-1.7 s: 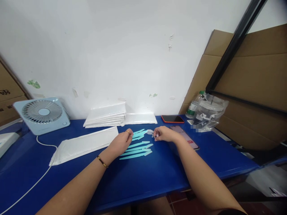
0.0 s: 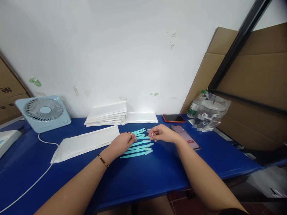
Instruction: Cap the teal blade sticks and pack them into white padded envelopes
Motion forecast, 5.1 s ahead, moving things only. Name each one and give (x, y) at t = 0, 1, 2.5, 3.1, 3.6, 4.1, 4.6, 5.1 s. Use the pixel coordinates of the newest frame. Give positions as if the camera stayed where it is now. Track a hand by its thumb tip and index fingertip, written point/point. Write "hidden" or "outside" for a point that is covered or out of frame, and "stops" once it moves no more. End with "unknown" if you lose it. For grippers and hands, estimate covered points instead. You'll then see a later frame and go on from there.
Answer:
small clear blade cap: hidden hidden hidden (153, 130) (155, 124) (148, 125) (150, 125) hidden
left hand: (137, 138)/(134, 145) (134, 140)/(135, 142) (133, 138)/(131, 140) (132, 135)/(133, 133) (131, 129)/(131, 132) (133, 130)/(134, 133) (134, 133)/(135, 136) (131, 135)/(132, 136)
right hand: (150, 140)/(149, 138) (147, 140)/(147, 139) (147, 136)/(147, 137) (153, 130)/(153, 130) (153, 127)/(153, 127) (149, 124)/(149, 122) (150, 127)/(149, 128) (151, 131)/(150, 132)

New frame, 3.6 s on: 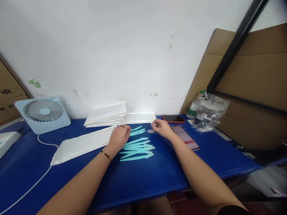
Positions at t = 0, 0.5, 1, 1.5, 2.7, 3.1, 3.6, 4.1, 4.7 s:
bunch of teal blade sticks: (137, 147) (137, 147) (137, 147) (137, 147) (137, 147) (137, 147) (139, 147) (143, 155) (140, 149)
small clear blade cap: (154, 124) (147, 125) (149, 126) hidden hidden hidden hidden hidden hidden
left hand: (130, 130)/(131, 132) (133, 131)/(134, 133) (134, 134)/(134, 137) (130, 135)/(131, 137) (133, 135)/(134, 132) (136, 137)/(136, 134) (137, 155)/(136, 133) (137, 158)/(138, 153) (147, 142)/(147, 148)
right hand: (152, 127)/(152, 127) (148, 125)/(148, 122) (150, 127)/(149, 129) (151, 132)/(150, 133) (151, 131)/(150, 130) (147, 133)/(146, 133) (146, 149)/(141, 131) (148, 158)/(144, 152) (128, 136)/(131, 137)

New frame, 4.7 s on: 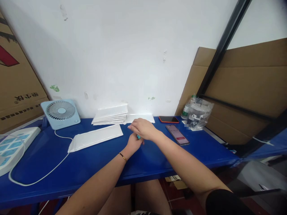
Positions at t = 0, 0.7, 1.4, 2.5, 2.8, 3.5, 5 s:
bunch of teal blade sticks: (139, 137) (139, 138) (150, 128) (171, 125) (165, 133) (158, 128) (151, 143)
white padded envelope: (96, 137) (96, 137) (96, 137) (132, 144) (130, 142) (127, 144) (127, 144)
left hand: (145, 136)/(145, 141) (134, 139)/(133, 138) (117, 138)/(120, 140) (136, 153)/(136, 136) (139, 149)/(138, 132) (154, 139)/(157, 140) (159, 148)/(156, 151)
right hand: (130, 127)/(132, 129) (140, 144)/(141, 140) (149, 134)/(153, 135) (172, 132)/(172, 132) (166, 139)/(168, 136) (154, 134)/(156, 135) (146, 133)/(141, 136)

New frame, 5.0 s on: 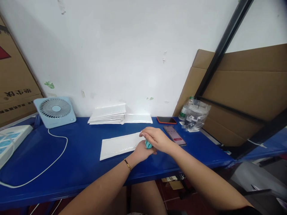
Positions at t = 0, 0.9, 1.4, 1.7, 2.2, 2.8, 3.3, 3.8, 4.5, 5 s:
bunch of teal blade sticks: (148, 144) (162, 138) (168, 141) (169, 137) (169, 136) (163, 135) (159, 136) (158, 130) (154, 132) (150, 134)
white padded envelope: (122, 145) (122, 145) (122, 145) (126, 142) (131, 141) (129, 141) (124, 145) (127, 140) (126, 140) (122, 143)
left hand: (156, 149)/(153, 152) (159, 151)/(159, 151) (164, 164)/(157, 157) (138, 151)/(135, 130) (139, 139)/(138, 139) (148, 138)/(147, 129) (137, 154)/(138, 134) (142, 141)/(145, 131) (145, 144)/(146, 130) (142, 142)/(142, 139)
right hand: (144, 134)/(138, 137) (155, 135)/(157, 138) (169, 132)/(169, 136) (171, 126)/(174, 134) (170, 126)/(173, 134) (165, 126)/(164, 129) (159, 127)/(160, 130) (157, 123)/(157, 124) (150, 127)/(147, 127) (149, 133)/(150, 127)

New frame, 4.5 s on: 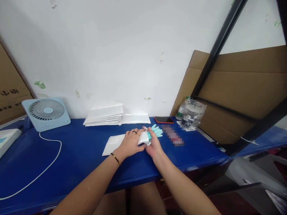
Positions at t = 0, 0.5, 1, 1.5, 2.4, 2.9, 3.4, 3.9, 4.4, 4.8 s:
bunch of teal blade sticks: (153, 133) (149, 135) (149, 163) (149, 167) (150, 155) (151, 156) (152, 156) (152, 155) (152, 155) (149, 154)
white padded envelope: (126, 143) (121, 146) (134, 138) stops
left hand: (144, 145)/(145, 131) (141, 143)/(141, 140) (138, 159)/(148, 137) (141, 162)/(145, 142) (141, 159)/(145, 140) (142, 156)/(145, 142) unknown
right hand: (149, 128)/(146, 128) (148, 134)/(149, 128) (156, 170)/(151, 143) (145, 163)/(140, 144) (149, 166)/(143, 158) (154, 167)/(148, 148) (163, 152)/(158, 150) (170, 155)/(165, 150) (158, 166)/(153, 152) (157, 162)/(148, 150)

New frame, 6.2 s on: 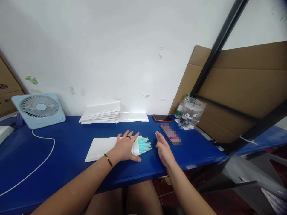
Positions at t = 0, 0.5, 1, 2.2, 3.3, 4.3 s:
bunch of teal blade sticks: (143, 145) (139, 144) (140, 146) (136, 146) (131, 162) hidden
white padded envelope: (113, 148) (109, 149) (110, 147) (110, 147) (127, 148) (126, 148)
left hand: (141, 161)/(139, 133) (135, 156)/(134, 135) (135, 157)/(136, 135) (134, 158)/(136, 135) (118, 157)/(134, 141) (121, 184)/(128, 171)
right hand: (155, 145)/(154, 131) (149, 136)/(146, 128) (147, 148)/(146, 146) (144, 149)/(138, 139) (146, 162)/(141, 152) (135, 167)/(130, 153)

